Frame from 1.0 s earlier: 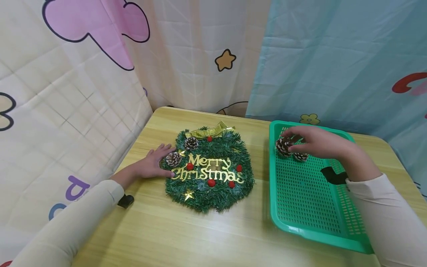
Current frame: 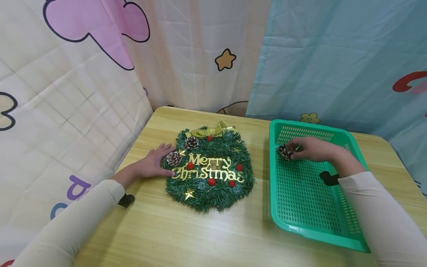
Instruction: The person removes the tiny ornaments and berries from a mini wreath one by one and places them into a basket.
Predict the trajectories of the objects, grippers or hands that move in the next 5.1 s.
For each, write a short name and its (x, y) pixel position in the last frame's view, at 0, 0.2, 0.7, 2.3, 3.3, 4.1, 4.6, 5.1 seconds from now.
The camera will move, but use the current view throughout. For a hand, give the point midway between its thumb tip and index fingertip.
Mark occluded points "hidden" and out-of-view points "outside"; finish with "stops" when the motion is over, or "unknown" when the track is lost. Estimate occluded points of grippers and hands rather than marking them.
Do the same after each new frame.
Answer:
right hand: (287, 153) (286, 155) (285, 160) (286, 157) (282, 149) (267, 144) (256, 143) (242, 145)

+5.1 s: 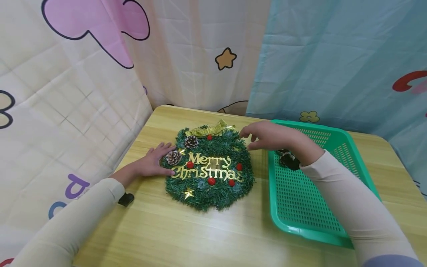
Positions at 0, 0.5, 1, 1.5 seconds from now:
right hand: (242, 144) (225, 153) (214, 150) (208, 141)

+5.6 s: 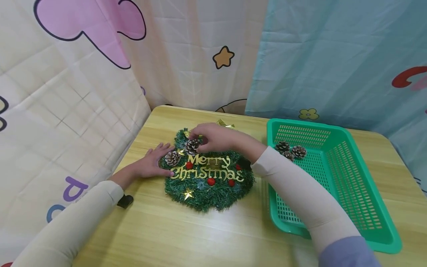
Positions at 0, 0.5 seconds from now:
white-tipped pine cone: (193, 146) (207, 145)
right hand: (190, 145) (205, 144)

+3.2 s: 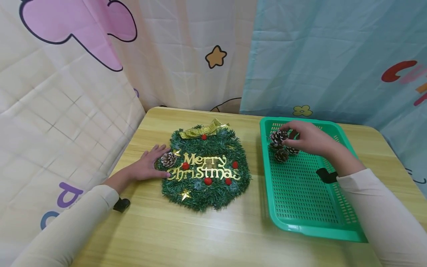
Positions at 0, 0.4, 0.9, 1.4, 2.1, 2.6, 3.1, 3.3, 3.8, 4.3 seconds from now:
white-tipped pine cone: (279, 139) (290, 141) (294, 150) (296, 157) (294, 160) (291, 157) stops
right hand: (280, 137) (292, 140) (296, 149) (297, 155) (294, 158) (292, 156) (292, 154) (292, 153) (293, 153) (294, 149)

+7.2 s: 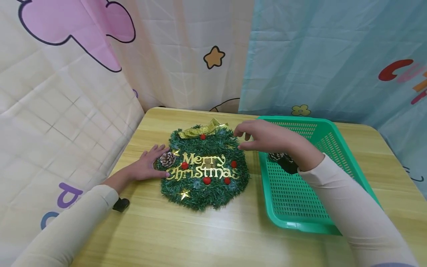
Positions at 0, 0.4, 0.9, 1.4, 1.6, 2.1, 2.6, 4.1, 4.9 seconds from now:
right hand: (234, 144) (222, 149) (201, 157) (184, 162) (178, 160) (166, 155) (159, 159) (161, 158) (171, 165)

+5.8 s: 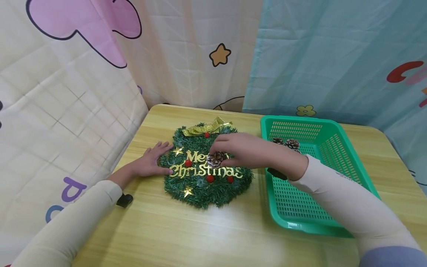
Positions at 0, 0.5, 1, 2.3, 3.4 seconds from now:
white-tipped pine cone: (216, 159) (239, 159) (266, 151) (281, 157) (281, 166)
right hand: (213, 164) (238, 165) (267, 155) (280, 160) (284, 167)

